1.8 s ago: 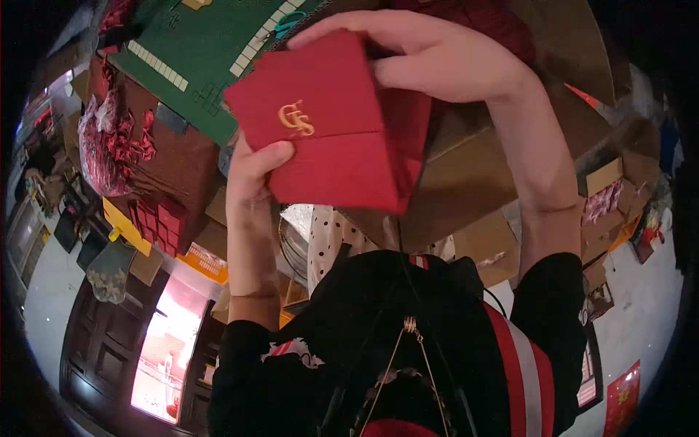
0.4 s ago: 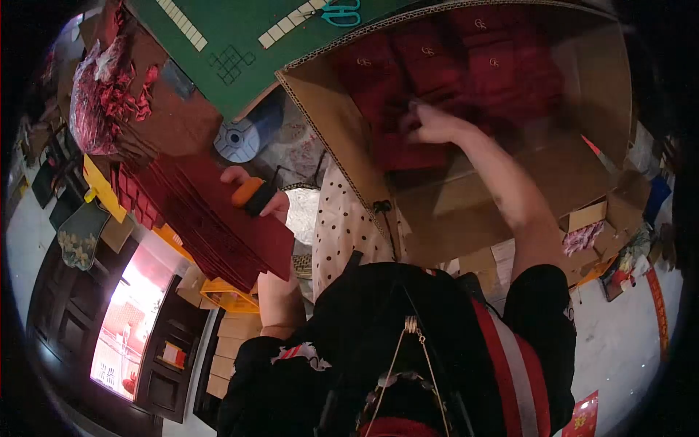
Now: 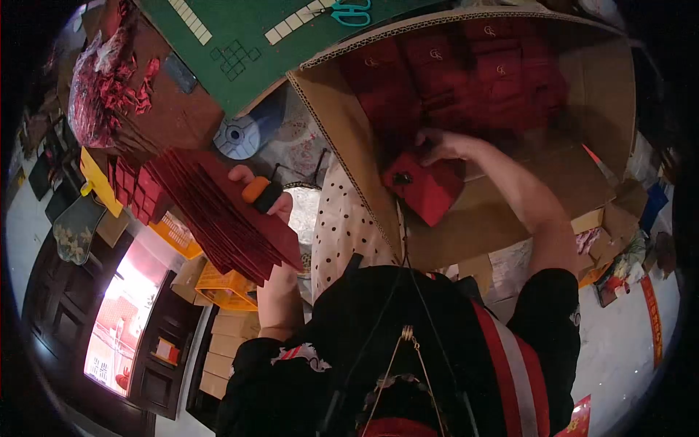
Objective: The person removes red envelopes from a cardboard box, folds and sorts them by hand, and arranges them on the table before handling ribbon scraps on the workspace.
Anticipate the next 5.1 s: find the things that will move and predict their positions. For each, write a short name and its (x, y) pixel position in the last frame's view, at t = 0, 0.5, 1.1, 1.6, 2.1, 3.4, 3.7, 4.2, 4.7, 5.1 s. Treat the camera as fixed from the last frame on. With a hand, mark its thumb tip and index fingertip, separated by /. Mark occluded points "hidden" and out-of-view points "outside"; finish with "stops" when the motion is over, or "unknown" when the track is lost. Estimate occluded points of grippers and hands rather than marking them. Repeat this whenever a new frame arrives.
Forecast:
stack of red envelopes: (222, 215) (243, 202) (248, 184) (265, 174) (268, 168) (283, 158) (274, 165) (282, 147) (462, 318) (308, 329)
single red envelope: (424, 186) (397, 113) hidden hidden hidden hidden hidden hidden hidden hidden
small orange and black tool: (261, 193) (275, 185) (280, 178) hidden hidden hidden hidden hidden hidden hidden
left hand: (228, 215)/(237, 175) (231, 206)/(242, 172) (229, 191)/(241, 162) (234, 181)/(250, 150) (238, 171)/(251, 144) (254, 184)/(270, 156) (241, 190)/(263, 155) (236, 177)/(259, 146) (406, 413)/(417, 284) (272, 354)/(274, 306)
right hand: (424, 161)/(416, 147) (396, 103)/(399, 97) (397, 86)/(392, 71) (423, 116)/(406, 103) (416, 135)/(406, 125) (419, 101)/(420, 92) (399, 92)/(394, 80) (498, 121)/(509, 88) (550, 298)/(587, 208) (490, 424)/(389, 394)

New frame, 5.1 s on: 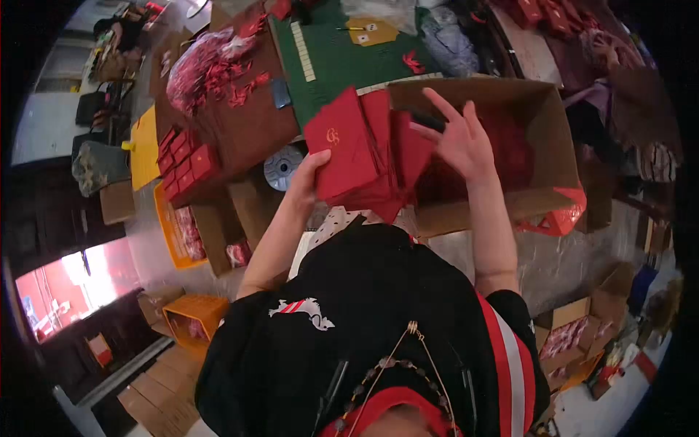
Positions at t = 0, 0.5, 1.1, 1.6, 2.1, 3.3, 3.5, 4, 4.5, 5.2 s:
stack of red envelopes: (360, 151) (322, 209) (217, 158) (207, 149) (205, 122) hidden hidden (200, 130) stops
small orange and black tool: hidden hidden hidden (196, 188) (221, 225) hidden hidden (239, 185) (241, 182) (236, 177)
round wire chair with white cushion: hidden (275, 268) (275, 268) (275, 268) (275, 268) (275, 268) (275, 268) (275, 268) (275, 268) (307, 246)
left hand: (330, 155)/(342, 142) (309, 221)/(283, 185) (206, 166)/(210, 152) (188, 193)/(197, 189) (215, 225)/(221, 223) (234, 232)/(235, 240) (240, 222)/(241, 236) (247, 192)/(247, 187) (247, 187)/(248, 184) (243, 180)/(244, 180)
right hand: (468, 102)/(419, 95) (345, 164)/(331, 164) (232, 144)/(243, 129) (211, 138)/(215, 138) (207, 117)/(212, 111) (306, 200)/(311, 204) (333, 213)/(334, 220) (292, 182)/(300, 190) (296, 173)/(298, 176) (301, 202)/(303, 205)

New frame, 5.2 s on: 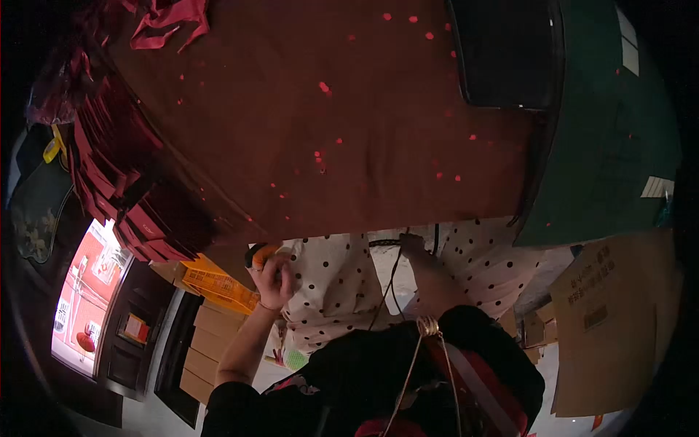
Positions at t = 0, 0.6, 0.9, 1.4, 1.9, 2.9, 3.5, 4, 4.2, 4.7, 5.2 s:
small orange and black tool: (261, 255) (266, 269) (269, 276) (274, 288) (279, 293) (303, 309) (295, 292) (282, 293) (281, 310) hidden hidden
round wire chair with white cushion: (391, 268) (393, 226) hidden hidden hidden hidden hidden hidden hidden hidden hidden
left hand: (284, 261)/(284, 256) (266, 257)/(264, 251) (269, 252)/(266, 250) (298, 290)/(295, 289) (304, 294)/(303, 291) (329, 301)/(326, 296) (325, 292)/(324, 290) (309, 298)/(305, 296) (296, 310)/(295, 314) unknown
right hand: (393, 219)/(391, 212) (384, 181)/(384, 166) (385, 214)/(383, 200) (393, 231)/(392, 219) (377, 240)/(381, 229) (366, 238)/(363, 224) (371, 281)/(372, 272) (318, 369)/(307, 362) (324, 372)/(317, 374) (641, 300)/(659, 266) (616, 276)/(625, 263)

